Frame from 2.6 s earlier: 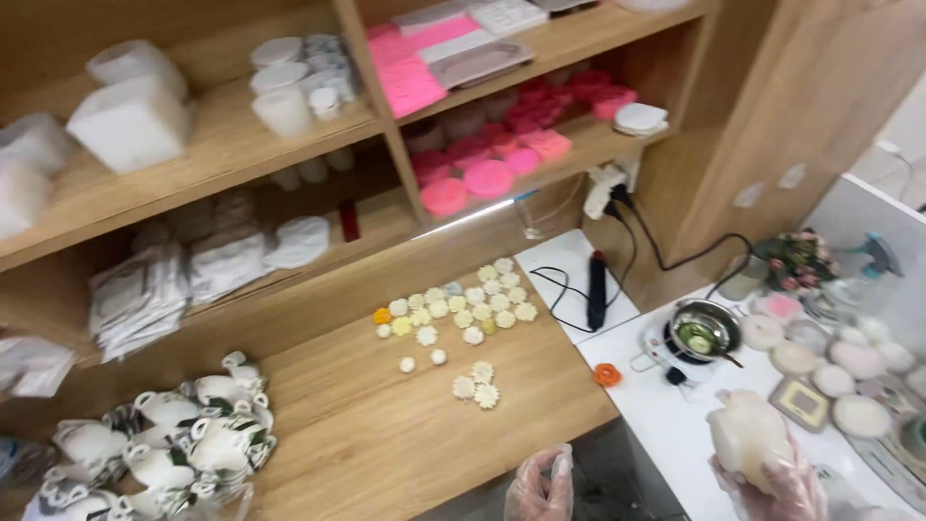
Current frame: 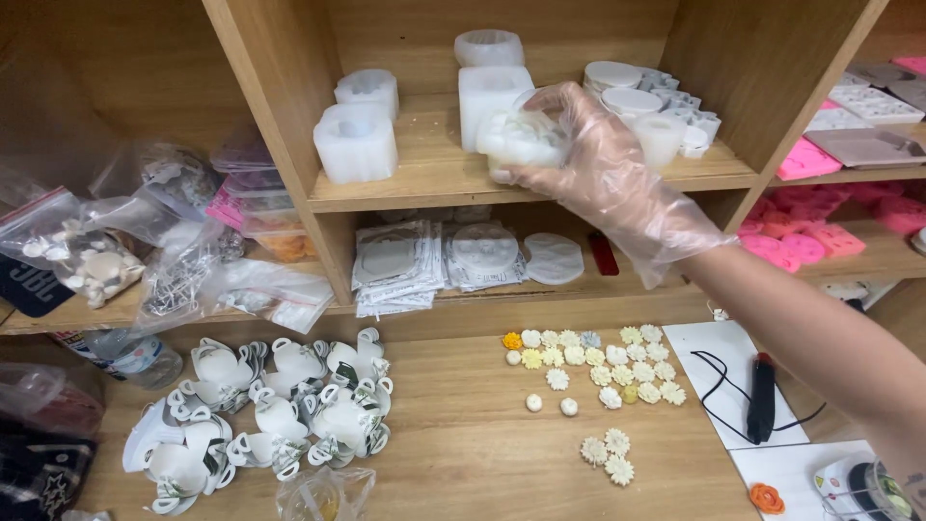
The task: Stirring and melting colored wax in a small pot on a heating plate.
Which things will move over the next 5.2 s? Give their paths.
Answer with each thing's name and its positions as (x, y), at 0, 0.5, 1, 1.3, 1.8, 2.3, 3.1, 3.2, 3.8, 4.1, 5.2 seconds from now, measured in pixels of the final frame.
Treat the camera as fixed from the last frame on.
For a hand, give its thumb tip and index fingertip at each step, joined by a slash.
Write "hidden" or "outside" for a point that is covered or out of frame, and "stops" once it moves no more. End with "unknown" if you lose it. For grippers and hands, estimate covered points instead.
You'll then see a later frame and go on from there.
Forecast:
translucent white rounded silicone mold: (521, 140) (505, 151) (527, 139) (527, 139) hidden hidden hidden hidden hidden hidden hidden
right hand: (498, 170)/(516, 117) (480, 196)/(501, 132) (543, 272)/(598, 148) (813, 479)/(841, 402) outside unknown

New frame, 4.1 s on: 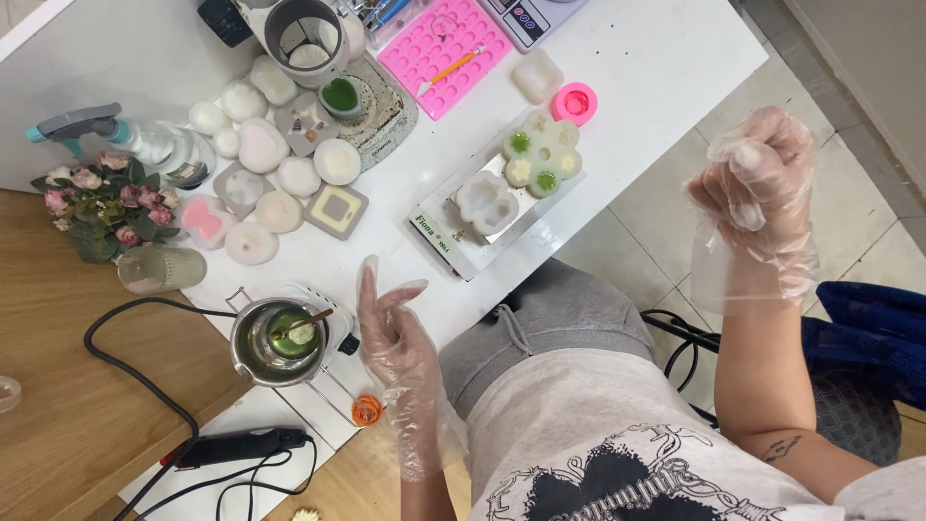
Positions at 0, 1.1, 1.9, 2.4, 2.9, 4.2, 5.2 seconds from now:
multi-cavity mold with green and cream wax flowers: (541, 153) (541, 153) (541, 153) (541, 153) (518, 177) (539, 136) (539, 136)
left hand: (401, 307)/(364, 265) (447, 289)/(385, 257) (446, 289)/(366, 271) (455, 286)/(369, 261) (469, 279)/(407, 252) (484, 266)/(438, 271) (310, 400)/(257, 426)
right hand: (746, 142)/(750, 179) (775, 49)/(696, 66) (774, 14)/(654, 58) (678, 45)/(591, 78) (499, 221)/(484, 158) (408, 324)/(373, 286) (308, 296)/(305, 254)

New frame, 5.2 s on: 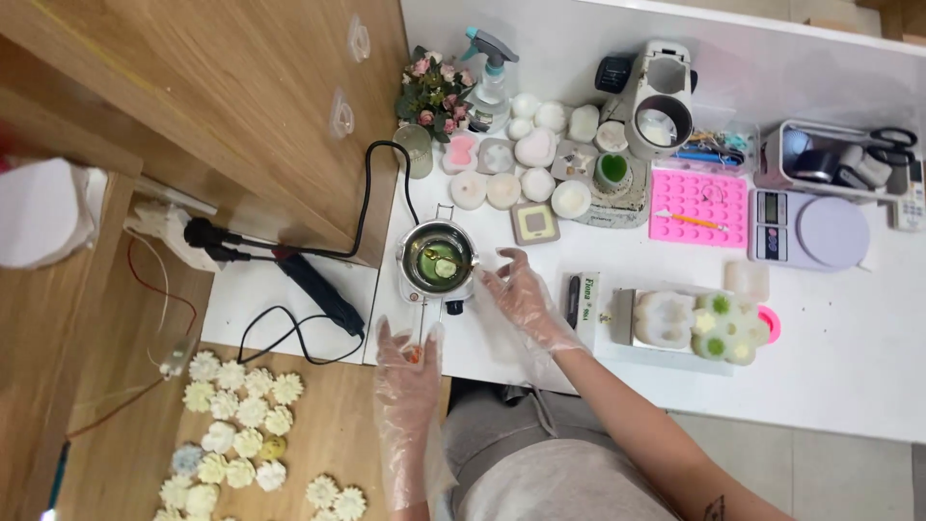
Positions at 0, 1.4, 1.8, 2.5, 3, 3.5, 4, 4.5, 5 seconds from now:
gold stirring spoon: (454, 260) (438, 262) (430, 260) (426, 270) (428, 260) (430, 256) (433, 272) (428, 270) (435, 254)
left hand: (432, 339)/(379, 322) (440, 342)/(421, 321) (437, 342)/(420, 321) (424, 346)/(403, 310) (421, 347)/(400, 311) (416, 350)/(397, 309) (417, 350)/(399, 313) stops
right hand: (484, 278)/(504, 253) (449, 264)/(449, 256) (446, 262)/(447, 254) (429, 271)/(430, 264) (439, 267)/(437, 256) (442, 265)/(430, 254) (429, 273)/(434, 264) (437, 271)/(441, 265) (437, 261)/(442, 258)

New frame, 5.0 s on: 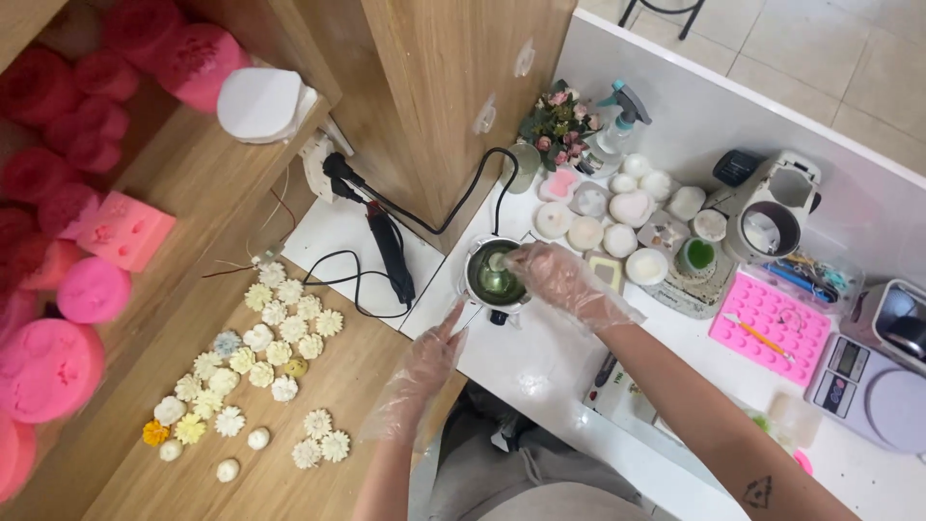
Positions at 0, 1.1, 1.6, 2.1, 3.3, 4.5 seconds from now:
gold stirring spoon: (509, 260) (506, 267) (502, 268) (505, 265) (500, 269) (520, 276)
right hand: (509, 266)/(513, 267) (504, 270)/(507, 268) (510, 276)/(512, 271) (507, 272)/(511, 272) (504, 270)/(511, 266) (536, 263)/(528, 272)

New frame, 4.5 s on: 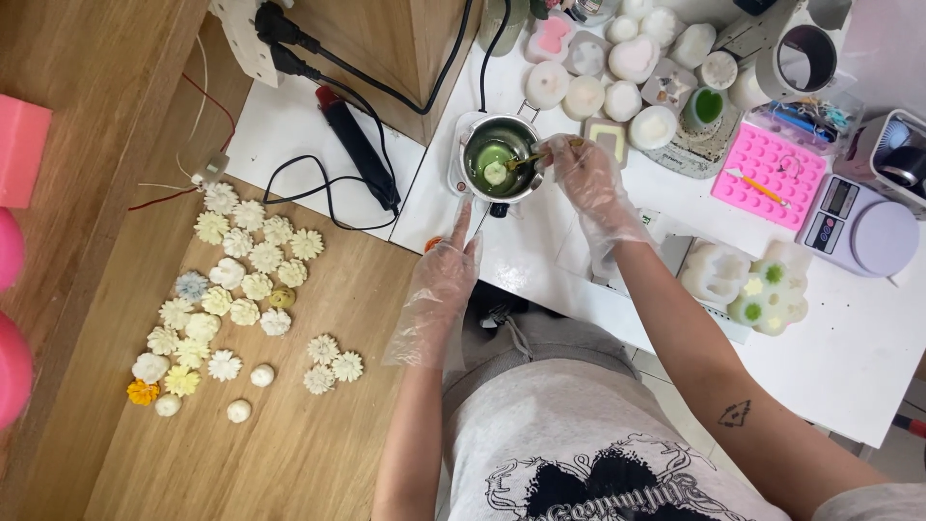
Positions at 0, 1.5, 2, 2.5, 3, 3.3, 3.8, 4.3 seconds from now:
gold stirring spoon: (532, 158) (529, 158) (524, 161) (527, 141) (512, 149) (510, 150) (512, 143) (504, 142)
right hand: (553, 138)/(541, 152) (546, 141)/(532, 154) (554, 141)/(537, 153) (552, 126)/(533, 139) (517, 145)/(520, 156) (513, 156)/(522, 152) (513, 141)/(516, 134) (506, 148)/(509, 139)

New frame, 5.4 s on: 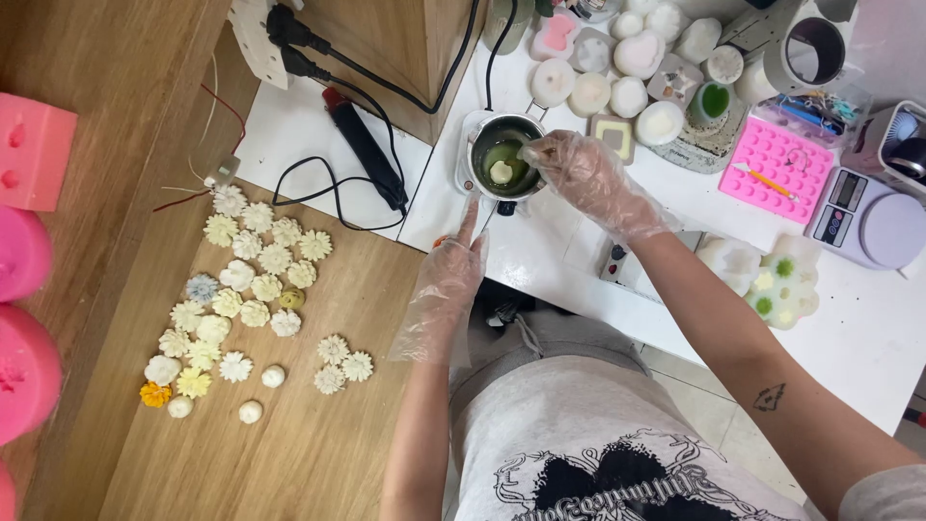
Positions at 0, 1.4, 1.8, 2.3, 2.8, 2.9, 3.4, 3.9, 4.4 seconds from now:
right hand: (528, 160)/(536, 154) (520, 164)/(522, 157) (519, 174)/(522, 165) (552, 135)/(550, 137) (542, 146)/(533, 152) (528, 160)/(526, 162) (537, 167)/(539, 162) (531, 157)/(529, 160) (529, 163)/(529, 162)

